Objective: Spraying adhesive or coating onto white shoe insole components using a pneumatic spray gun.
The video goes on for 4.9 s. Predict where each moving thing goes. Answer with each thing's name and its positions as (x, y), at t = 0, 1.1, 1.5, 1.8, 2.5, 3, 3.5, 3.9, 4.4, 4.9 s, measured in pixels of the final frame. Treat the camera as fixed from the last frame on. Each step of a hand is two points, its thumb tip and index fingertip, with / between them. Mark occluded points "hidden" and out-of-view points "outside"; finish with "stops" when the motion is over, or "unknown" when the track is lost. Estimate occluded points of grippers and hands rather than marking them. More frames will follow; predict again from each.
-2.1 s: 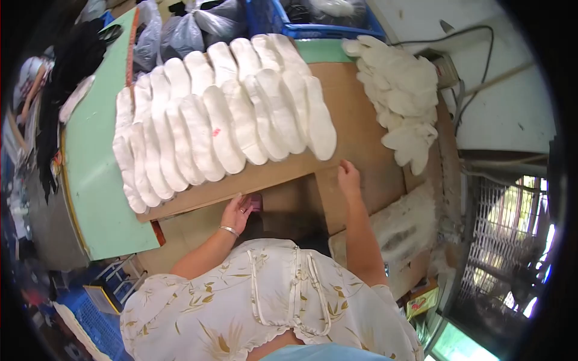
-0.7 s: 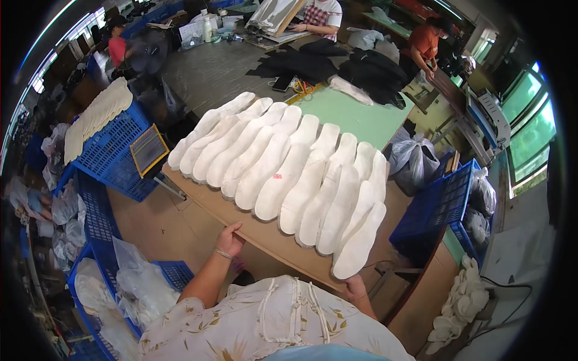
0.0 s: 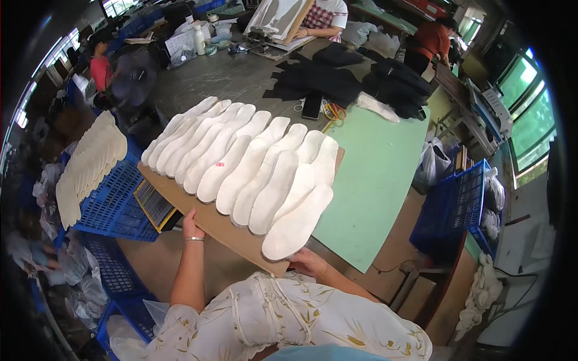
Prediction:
brown cardboard sheet: (226, 227) (135, 90) (127, 99) (133, 102) (158, 143) (104, 245) outside hidden outside (467, 293)
batch of white insoles in rows: (244, 167) (229, 103) (231, 110) (236, 107) (231, 103) (228, 104) (248, 109) stops
left hand: (194, 206)/(199, 202) (168, 130)/(172, 128) (168, 150)/(170, 146) (166, 149)/(168, 146) (162, 171)/(164, 168) (149, 204)/(151, 198) (129, 273)/(127, 257) (206, 331)/(214, 318) (356, 314)/(361, 307) (387, 289)/(388, 285)
right hand: (288, 259)/(280, 248) (221, 177)/(218, 174) (226, 204)/(223, 200) (221, 203)/(218, 202) (234, 234)/(227, 234) (239, 276)/(230, 271) (265, 338)/(254, 322) outside outside (425, 336)/(423, 334)

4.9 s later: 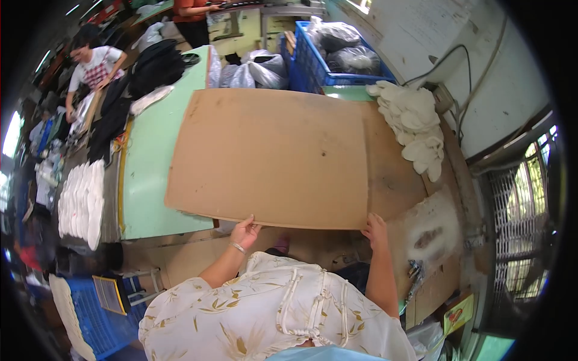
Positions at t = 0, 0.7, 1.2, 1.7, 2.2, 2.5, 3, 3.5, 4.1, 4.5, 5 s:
brown cardboard sheet: (271, 155) (290, 131) (297, 137) (376, 145) stops
metal spray gun: (415, 273) (415, 273) (415, 273) (415, 273) (410, 273) (411, 273) (424, 288) (432, 319) (428, 312) (426, 315) (455, 314)
white insole: hidden hidden hidden hidden (432, 131) (465, 153) (473, 213) (433, 234) (479, 217) (439, 229) (425, 236)
left hand: (252, 217)/(251, 213) (265, 184)/(263, 182) (261, 183)/(262, 183) (358, 180)/(354, 179) (427, 137)/(422, 131) (471, 145)/(468, 145) (460, 209)/(457, 208) (418, 236)/(415, 235) (474, 218)/(474, 218) (423, 237)/(422, 238) (404, 245)/(399, 246)
right hand: (369, 215)/(371, 213) (361, 227)/(358, 225) (370, 244)/(365, 241) (408, 288)/(416, 285) (405, 288)/(410, 288) (407, 285)/(411, 287) (415, 296)/(415, 296) (424, 324)/(421, 321) (420, 315)/(416, 313) (416, 319)/(413, 317) (445, 320)/(441, 318)

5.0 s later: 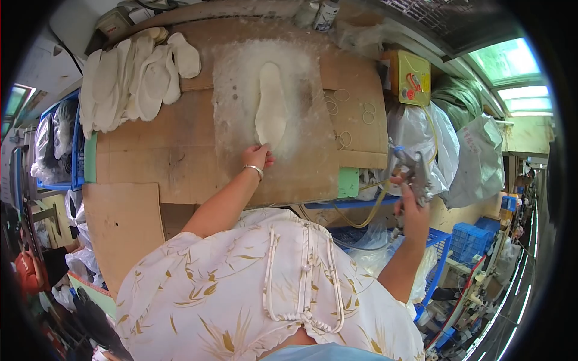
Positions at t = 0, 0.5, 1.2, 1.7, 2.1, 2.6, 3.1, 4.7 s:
metal spray gun: (409, 169) (297, 161) (295, 142) (290, 106) (286, 77) (292, 82) (300, 113) (298, 86)
right hand: (402, 185)/(397, 181) (304, 178)/(309, 173) (299, 156)/(307, 160) (296, 119)/(304, 127) (290, 88)/(298, 98) (297, 91)/(304, 104) (304, 122)/(308, 132) (300, 99)/(306, 108)

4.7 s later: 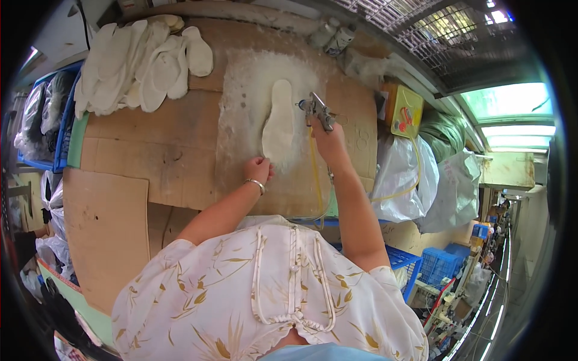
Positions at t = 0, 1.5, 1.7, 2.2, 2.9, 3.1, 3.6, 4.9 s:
metal spray gun: (317, 109) (206, 214) (206, 215) (208, 217) (276, 192) (290, 191) (323, 197) (344, 212)
white insole: (279, 121) (66, 328) (74, 327) (97, 328) (100, 307) stops
white insole: (160, 75) (160, 75) (160, 75) (160, 75) (160, 75) (160, 75) (165, 79) (273, 120)
left hand: (268, 159)/(270, 164) (73, 317)/(72, 315) (91, 319)/(90, 317) (126, 317)/(126, 315) (114, 239)/(115, 236) (134, 174)/(133, 171) (149, 108)/(147, 111) (258, 146)/(254, 145)
right hand: (312, 120)/(314, 129) (208, 218)/(215, 217) (208, 221)/(216, 220) (209, 222)/(218, 221) (275, 208)/(276, 211) (290, 204)/(290, 207) (318, 206)/(315, 207) (339, 220)/(334, 221)

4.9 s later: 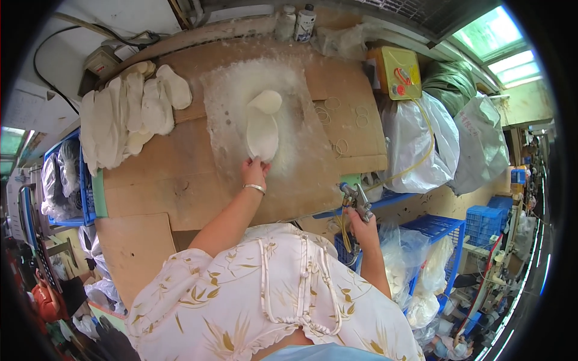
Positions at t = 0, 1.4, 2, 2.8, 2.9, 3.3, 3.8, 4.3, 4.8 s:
metal spray gun: (356, 200) (332, 178) (305, 188) (291, 163) (290, 157) (284, 131) (277, 102) (291, 118) (301, 149)
left hand: (258, 155)/(255, 154) (269, 166)/(268, 172) (262, 173)/(265, 176) stops
right hand: (351, 210)/(348, 211) (330, 191)/(326, 191) (308, 201)/(310, 199) (291, 175)/(296, 177) (289, 168)/(295, 170) (283, 142)/(291, 148) (277, 113)/(284, 125) (290, 128)/(298, 139) (301, 160)/(308, 164)

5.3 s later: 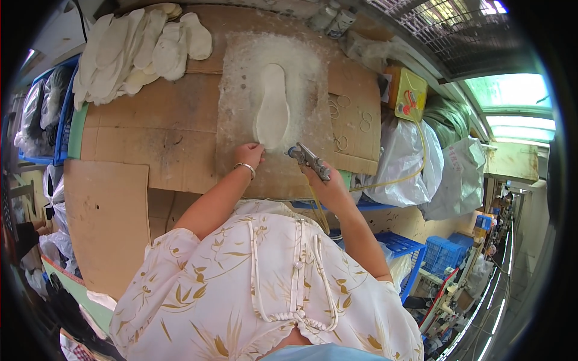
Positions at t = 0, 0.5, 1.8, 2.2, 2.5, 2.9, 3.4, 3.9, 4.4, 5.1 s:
metal spray gun: (309, 160) (314, 112) (247, 209) (206, 239) (206, 247) (215, 241) (255, 201) (300, 166) (330, 182) (330, 188)
white insole: (272, 106) (271, 107) (70, 262) (64, 293) (86, 294) (101, 296) (100, 291) (100, 291) (100, 291) hidden
white insole: (170, 52) (170, 52) (170, 52) (170, 52) (170, 52) (170, 52) (170, 52) (170, 52) (167, 44) (247, 16)
left hand: (262, 146)/(263, 150) (262, 146)/(263, 150) (75, 286)/(72, 280) (65, 307)/(64, 304) (96, 306)/(95, 303) (119, 306)/(118, 304) (122, 294)/(126, 295) (147, 128)/(149, 126) (161, 67)/(161, 72) (227, 28)/(227, 28)
right hand: (307, 170)/(312, 173) (312, 124)/(316, 132) (258, 217)/(258, 214) (210, 248)/(219, 246) (207, 253)/(218, 254) (219, 249)/(230, 250) (258, 212)/(263, 215) (302, 178)/(298, 183) (325, 191)/(322, 191) (322, 200)/(321, 201)

